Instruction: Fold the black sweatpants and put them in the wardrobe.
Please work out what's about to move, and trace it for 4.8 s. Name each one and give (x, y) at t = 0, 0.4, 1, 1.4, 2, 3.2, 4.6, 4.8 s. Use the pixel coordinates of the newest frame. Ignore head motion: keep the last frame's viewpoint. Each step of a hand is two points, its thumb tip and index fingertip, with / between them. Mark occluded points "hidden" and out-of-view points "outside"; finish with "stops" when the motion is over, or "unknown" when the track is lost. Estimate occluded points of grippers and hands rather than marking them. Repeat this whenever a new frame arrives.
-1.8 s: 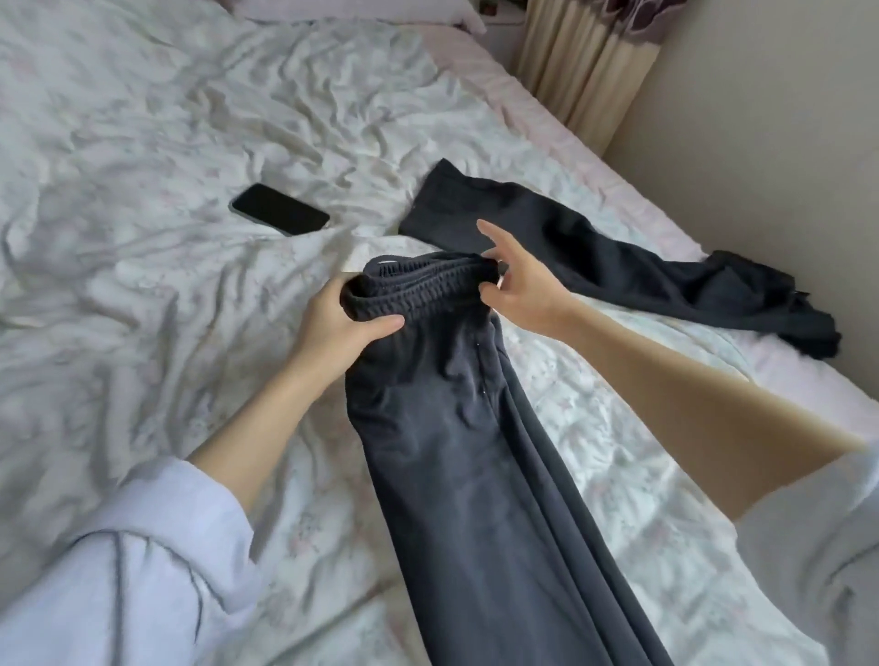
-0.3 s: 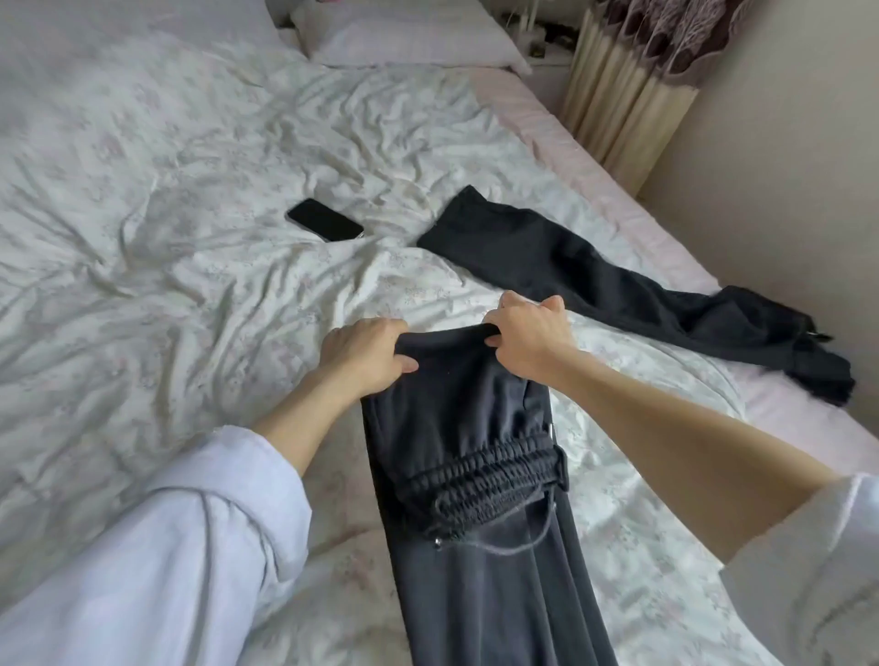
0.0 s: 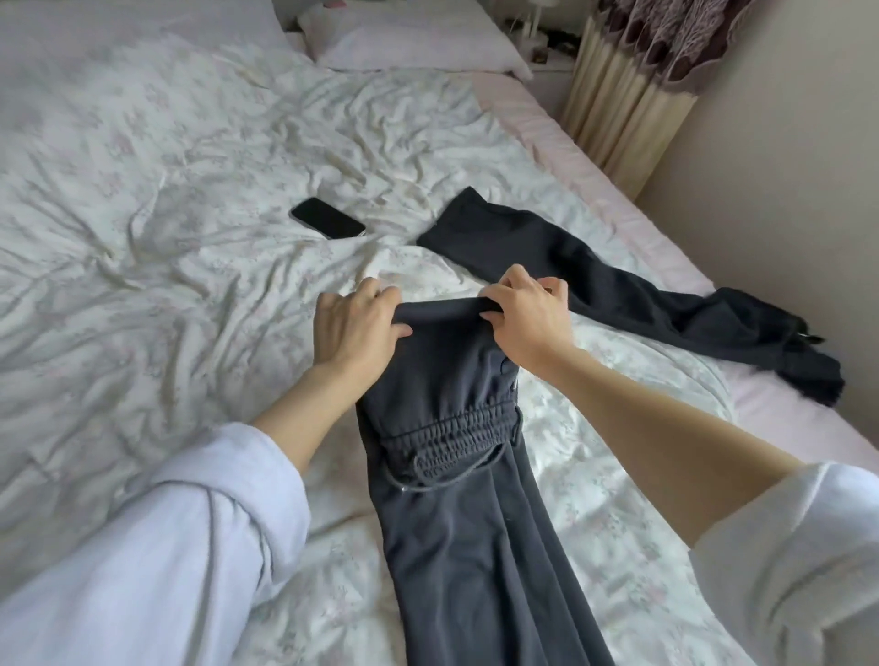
black drawstring sweatpants: (460, 474) (521, 652) outside outside (497, 628) (485, 632) (470, 628) (483, 596)
left hand: (411, 313)/(390, 297) (429, 555)/(426, 523) (471, 593)/(459, 532) (428, 510)/(417, 480) (448, 535)/(429, 511) (460, 613)/(463, 559) (495, 528)/(466, 508) (460, 513)/(430, 494)
right hand: (487, 300)/(480, 284) (569, 505)/(548, 483) (512, 568)/(497, 514) (513, 505)/(496, 453) (498, 467)/(496, 457) (543, 626)/(528, 577) outside (614, 652)/(620, 640)

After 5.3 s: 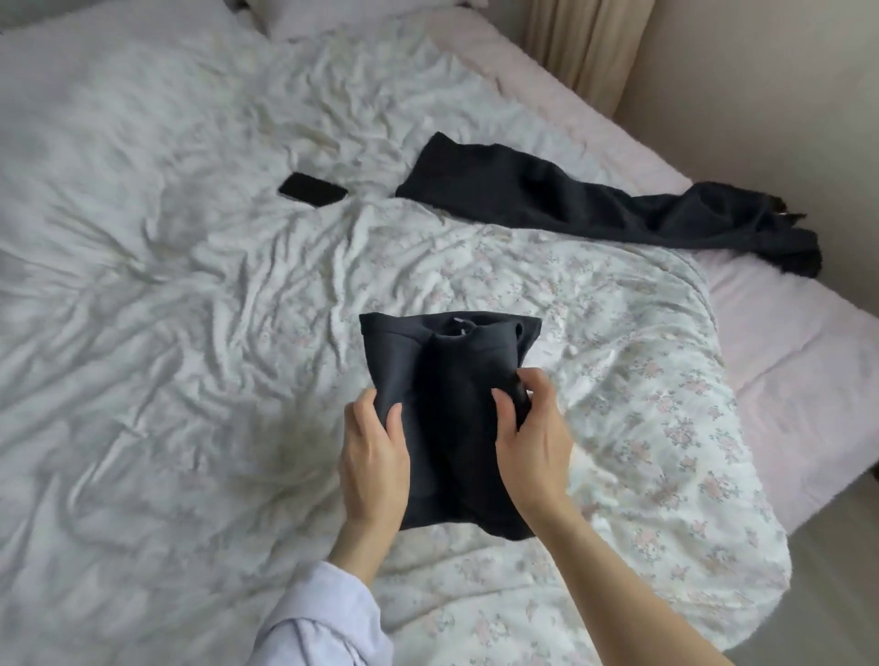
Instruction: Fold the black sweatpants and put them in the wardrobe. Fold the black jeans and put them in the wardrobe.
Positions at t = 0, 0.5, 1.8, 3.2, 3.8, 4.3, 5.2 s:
black drawstring sweatpants: (450, 419) outside hidden hidden hidden hidden hidden
right hand: (498, 390)/(514, 370) outside unknown

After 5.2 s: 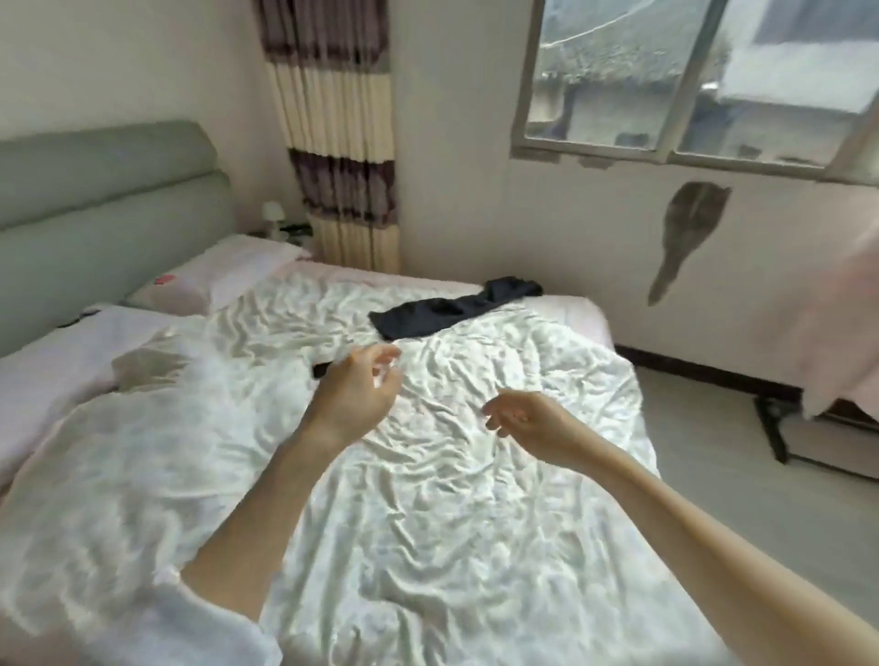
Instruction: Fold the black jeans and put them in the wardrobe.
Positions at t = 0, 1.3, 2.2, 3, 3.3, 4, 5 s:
black jeans: (450, 310) (450, 310) (450, 310) (512, 327) (527, 319) (567, 369) (575, 363)
left hand: (397, 362)/(399, 350) (853, 342)/(845, 341) (574, 253)/(563, 254) (516, 287)/(505, 287) (531, 283)/(525, 287) (586, 353)/(568, 351) (542, 296)/(530, 297)
right hand: (497, 406)/(481, 416) outside (623, 261)/(614, 262) (536, 290)/(537, 293) (559, 288)/(561, 291) (632, 344)/(631, 346) (594, 309)/(597, 308)

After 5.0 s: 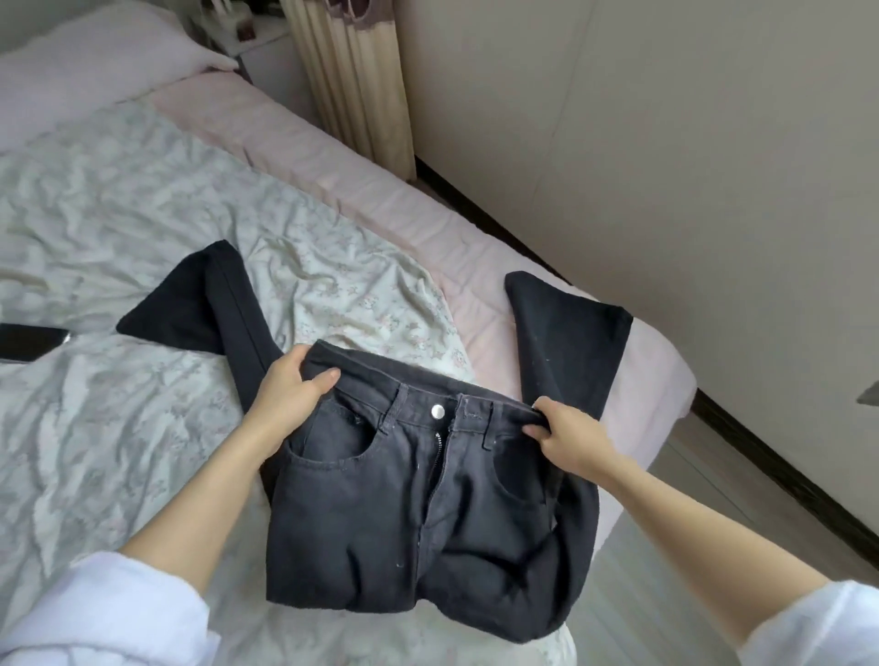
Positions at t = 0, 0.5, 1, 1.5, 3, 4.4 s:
black jeans: (426, 508) (559, 579) hidden hidden hidden hidden

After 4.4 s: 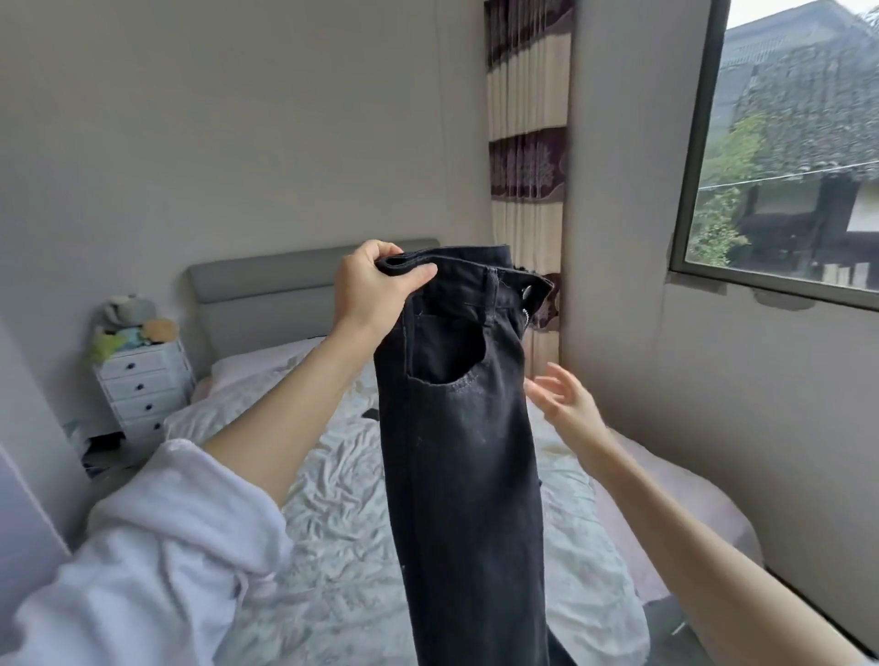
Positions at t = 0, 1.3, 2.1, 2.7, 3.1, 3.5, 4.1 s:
black jeans: (467, 501) (607, 524) (366, 426) (383, 491) (383, 491) (391, 510) (425, 553)
left hand: (435, 265)/(407, 261) (472, 235)/(454, 200) (330, 359)/(322, 349) (326, 437)/(314, 424) (371, 501)/(371, 490) (424, 526)/(434, 509) (479, 570)/(482, 577)
right hand: (524, 384)/(543, 365) (564, 221)/(562, 225) (377, 348)/(377, 346) (379, 422)/(378, 410) (390, 505)/(394, 496) (461, 578)/(468, 564) outside

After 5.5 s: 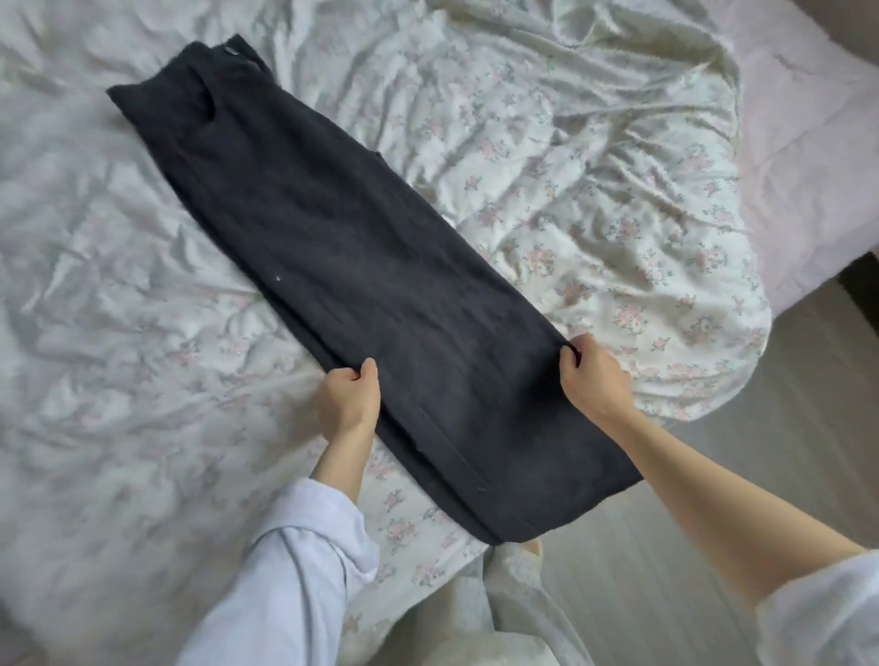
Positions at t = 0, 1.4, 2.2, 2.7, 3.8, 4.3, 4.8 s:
black jeans: (385, 295) (392, 284) (411, 309) (411, 309) (388, 276) (448, 340) (470, 374)
left hand: (361, 366)/(361, 393) (469, 527)/(443, 535) (370, 332)/(350, 291) (246, 186)/(213, 154) (175, 111)/(161, 92) (272, 238)/(280, 226) (339, 272)/(341, 283)
right hand: (567, 348)/(564, 355) (663, 474)/(646, 433) (412, 337)/(391, 303) (271, 195)/(252, 163) (225, 92)/(142, 3) (337, 159)/(290, 144) (371, 256)/(364, 250)

